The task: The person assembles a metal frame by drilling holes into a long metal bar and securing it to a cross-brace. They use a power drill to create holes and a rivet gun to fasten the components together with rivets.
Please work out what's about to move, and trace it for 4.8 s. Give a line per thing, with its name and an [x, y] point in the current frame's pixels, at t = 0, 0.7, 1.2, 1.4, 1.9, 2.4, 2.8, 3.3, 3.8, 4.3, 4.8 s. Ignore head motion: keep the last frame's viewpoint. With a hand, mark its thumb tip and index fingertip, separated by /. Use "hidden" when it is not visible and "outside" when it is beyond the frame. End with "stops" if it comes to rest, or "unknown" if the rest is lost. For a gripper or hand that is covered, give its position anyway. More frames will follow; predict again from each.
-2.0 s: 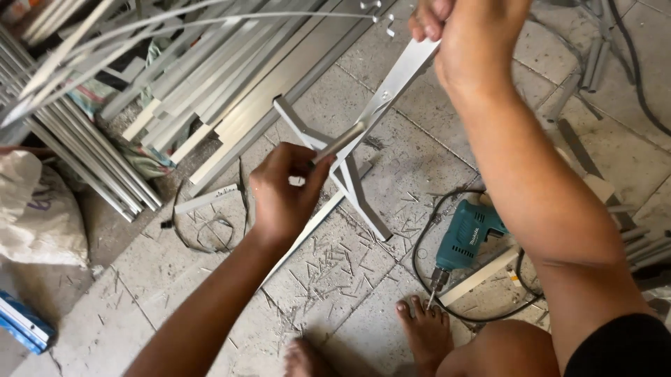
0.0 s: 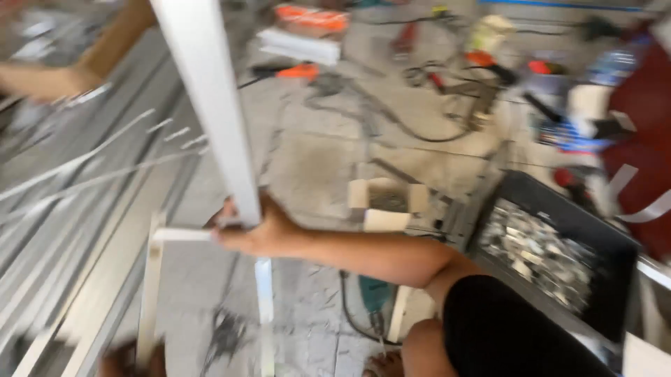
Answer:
aluminium post frame with braced foot: [243, 194] [252, 194] [279, 171] [282, 172] [257, 183] [239, 214] [248, 198] [212, 218] [204, 217] [154, 204] [143, 221]
long metal bar with blue film: hidden [74, 258] [97, 331] outside outside outside outside outside outside outside outside
left hand: [158, 343]/[117, 329] [100, 337]/[68, 322] [115, 346]/[75, 323] [112, 370]/[80, 346] outside/[104, 372] [206, 276]/[169, 278] [210, 312]/[162, 332] [227, 320]/[179, 328] [229, 326]/[193, 338] [211, 319]/[176, 328] [222, 313]/[196, 321]
right hand: [227, 223]/[237, 218] [189, 233]/[181, 236] [214, 204]/[221, 212] [222, 212]/[232, 218] [215, 221]/[236, 226] [234, 241]/[183, 221] [269, 171]/[219, 203] [205, 232]/[194, 242] [191, 236]/[195, 249] [143, 213]/[153, 240] [147, 239]/[148, 252]

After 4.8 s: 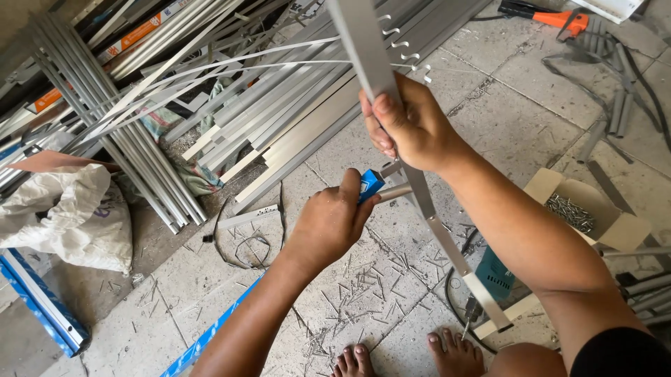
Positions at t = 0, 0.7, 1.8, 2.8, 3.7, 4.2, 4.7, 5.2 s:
aluminium post frame with braced foot: [383, 89] [351, 127] [367, 149] [333, 175] [312, 156] [309, 161] [300, 162] [325, 171]
long metal bar with blue film: [257, 285] [251, 299] [238, 284] [341, 214] [323, 217] [304, 234] [291, 256] [305, 239]
left hand: [376, 199]/[356, 193] [379, 218]/[363, 210] [348, 241]/[336, 235] [349, 215]/[334, 226] [336, 214]/[322, 223] [350, 192]/[341, 197] [343, 211]/[344, 198] [348, 210]/[371, 181]
right hand: [381, 102]/[368, 117] [355, 147]/[357, 167] [387, 188]/[392, 205] [356, 180]/[351, 180] [326, 156]/[332, 169] [326, 160]/[320, 171] [339, 149]/[332, 170] [487, 242]/[485, 225]

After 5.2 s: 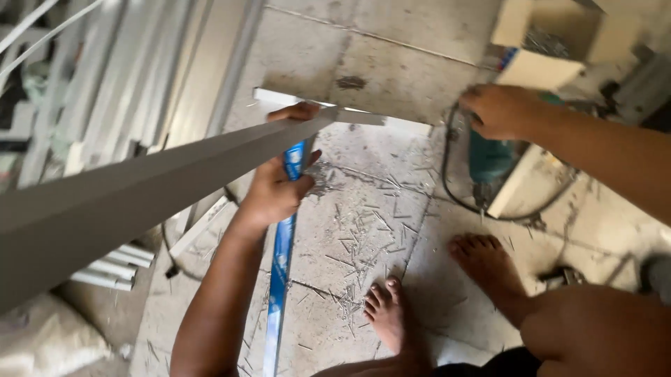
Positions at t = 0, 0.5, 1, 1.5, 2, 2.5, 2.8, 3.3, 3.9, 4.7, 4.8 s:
aluminium post frame with braced foot: [257, 145] [284, 140] [281, 132] [327, 113] [348, 108] [346, 105] [345, 106] [342, 109] [342, 98] [351, 80] [351, 78]
long metal bar with blue film: [283, 246] [292, 243] [318, 266] [357, 264] [366, 237] [365, 228] [364, 225] [362, 226] [357, 209] [357, 179] [357, 179]
teal power drill: [491, 155] [492, 147] [526, 158] [540, 166] [494, 179] [492, 182] [489, 188] [492, 188] [485, 180] [449, 220] [451, 217]
left hand: [315, 178]/[325, 126] [311, 180]/[312, 121] [334, 167]/[331, 115] [359, 155]/[358, 102] [365, 151]/[362, 101] [364, 152]/[363, 101] [363, 149]/[361, 99] [363, 153]/[363, 101] [359, 140]/[360, 99] [354, 131]/[352, 91] [352, 131]/[352, 93]
right hand: [472, 123]/[460, 103] [506, 159]/[494, 100] [536, 168]/[537, 145] [539, 208]/[539, 176] [502, 218]/[504, 159] [500, 221]/[508, 161] [501, 224]/[502, 165] [504, 225]/[508, 165] [512, 201]/[503, 149] [476, 244]/[474, 201] [475, 248]/[475, 201]

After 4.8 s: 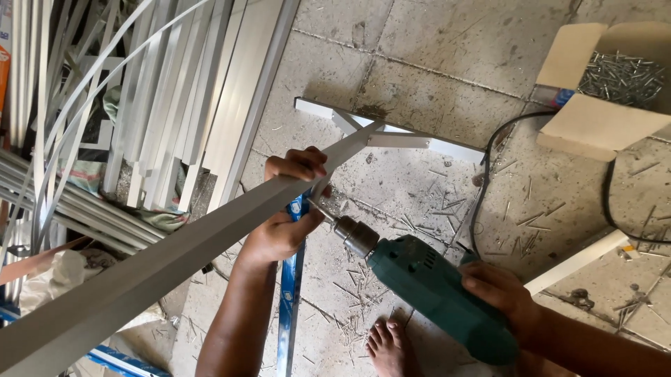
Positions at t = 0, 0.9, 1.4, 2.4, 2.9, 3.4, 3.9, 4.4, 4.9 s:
aluminium post frame with braced foot: [270, 197] [265, 191] [264, 190] [263, 186] [257, 170] [229, 136] stops
long metal bar with blue film: [291, 281] [285, 276] [283, 278] [283, 291] [283, 299] [281, 287] [280, 277] stops
teal power drill: [438, 293] [421, 284] [411, 288] [403, 299] [647, 332] outside outside stops
rivet gun with yellow handles: outside outside outside outside outside outside outside [654, 354] [443, 301]
left hand: [317, 208]/[308, 179] [310, 204]/[296, 178] [308, 202]/[295, 178] [319, 200]/[304, 176] [309, 197]/[301, 158] unknown
right hand: [465, 331]/[469, 281] [463, 309]/[458, 283] [457, 299]/[449, 291] [463, 318]/[446, 271] [616, 342]/[649, 291] outside [637, 376]/outside [618, 339]/[654, 315] [616, 59]/[616, 56]

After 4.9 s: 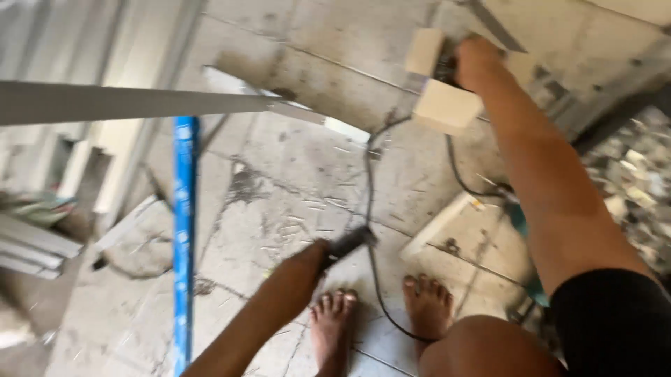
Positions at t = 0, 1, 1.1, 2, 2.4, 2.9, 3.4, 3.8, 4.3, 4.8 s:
rivet gun with yellow handles: [341, 248] [337, 241] [331, 240] [331, 243] [303, 227] [321, 224] [272, 195] [259, 190] [297, 193] [286, 239]
small metal rivet: hidden hidden hidden [351, 208] [304, 177] [257, 145] [218, 119] [229, 121] hidden hidden
left hand: [321, 267]/[327, 247] [339, 260]/[345, 246] [336, 260]/[341, 246] [338, 260]/[340, 239] [335, 244]/[331, 220] [334, 248]/[330, 194] [240, 222]/[235, 169] [219, 153]/[186, 78] [212, 158]/[181, 90] [205, 205]/[223, 191]
right hand: [462, 69]/[463, 67] [491, 98]/[496, 100] [489, 93]/[494, 101] [354, 203]/[337, 190] [362, 229]/[342, 174] [332, 252]/[307, 230] [270, 262]/[259, 227] [269, 250]/[261, 206] [311, 222]/[302, 212] [256, 177]/[269, 148]

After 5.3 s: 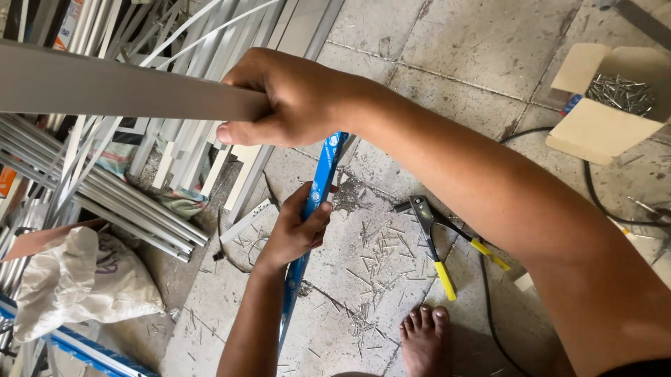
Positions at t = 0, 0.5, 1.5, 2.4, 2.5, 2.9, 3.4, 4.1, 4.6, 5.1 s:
aluminium post frame with braced foot: [246, 105] [255, 124] [298, 111] [298, 113] [297, 110] [293, 108] [291, 108] [297, 112] [292, 113] [298, 109]
long metal bar with blue film: [301, 251] [300, 266] [310, 243] [313, 245] [313, 242] [311, 238] [311, 240] [314, 242] [314, 240] [319, 233]
rivet gun with yellow handles: [435, 232] [435, 232] [435, 232] [435, 232] [435, 232] [435, 232] [435, 232] [404, 184] [383, 173] [413, 165]
left hand: [329, 203]/[339, 195] [335, 190]/[327, 181] [352, 155]/[334, 95] [350, 165]/[335, 98] [347, 164]/[335, 96] [339, 157]/[315, 92] [343, 154]/[338, 98] [340, 152]/[333, 103] [339, 155]/[335, 104] [379, 184]/[293, 139]
right hand: [218, 141]/[248, 134] [228, 139]/[241, 145] [365, 120]/[367, 117] [360, 144]/[354, 140] [368, 118]/[356, 109] [360, 99]/[325, 94] [405, 226]/[417, 189] [369, 209]/[388, 185] [354, 196]/[370, 174] [369, 194]/[384, 148]

